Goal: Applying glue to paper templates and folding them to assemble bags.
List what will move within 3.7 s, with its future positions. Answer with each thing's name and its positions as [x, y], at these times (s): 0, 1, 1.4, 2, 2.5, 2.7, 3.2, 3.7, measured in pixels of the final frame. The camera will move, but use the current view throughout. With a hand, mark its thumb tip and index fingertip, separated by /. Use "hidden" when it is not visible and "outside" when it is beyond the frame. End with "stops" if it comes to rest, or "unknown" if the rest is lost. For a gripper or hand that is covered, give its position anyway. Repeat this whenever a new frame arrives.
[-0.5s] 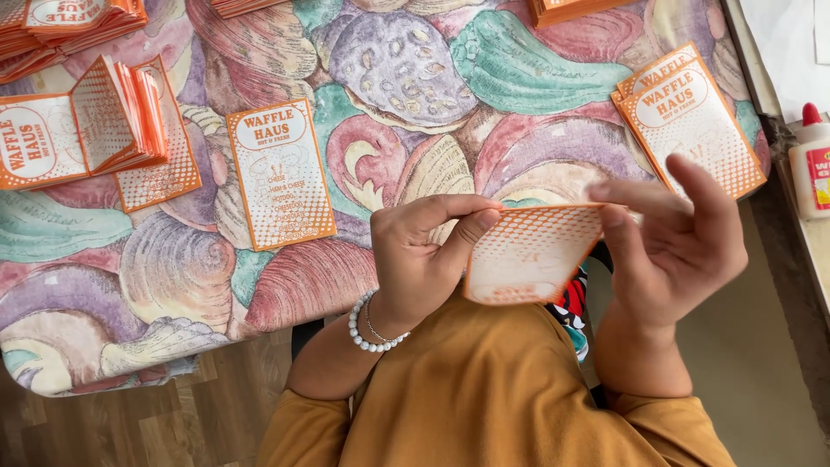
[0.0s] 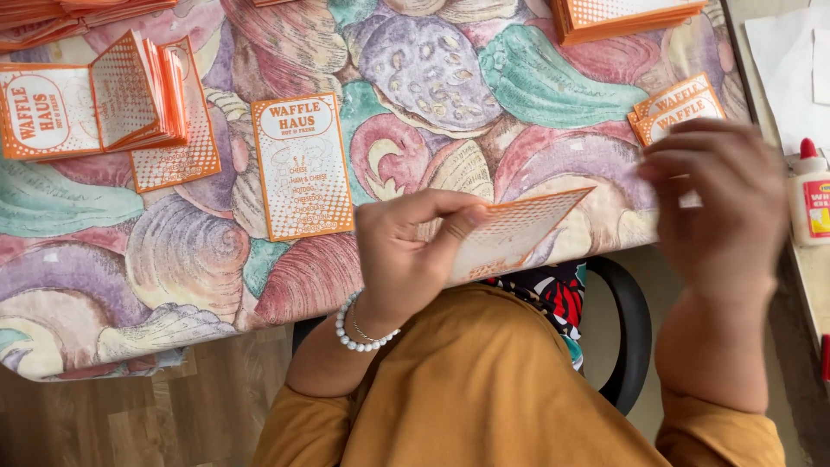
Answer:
orange and white Waffle Haus paper bag: [514, 236] [579, 209] [586, 209] [588, 219] [532, 202] [519, 202] [505, 201] [508, 189]
left hand: [484, 205]/[482, 205] [498, 179]/[491, 176] [493, 178]/[487, 173] [487, 184]/[488, 187] [468, 198]/[468, 161] [484, 244]/[477, 189] [483, 251]/[473, 185] [482, 247]/[472, 182]
right hand: [658, 158]/[641, 181] [650, 210]/[735, 144] [678, 192]/[760, 151] [692, 191]/[751, 165] [573, 149]/[573, 132] [558, 147]/[558, 132] [502, 198]/[498, 164] [569, 153]/[568, 135]

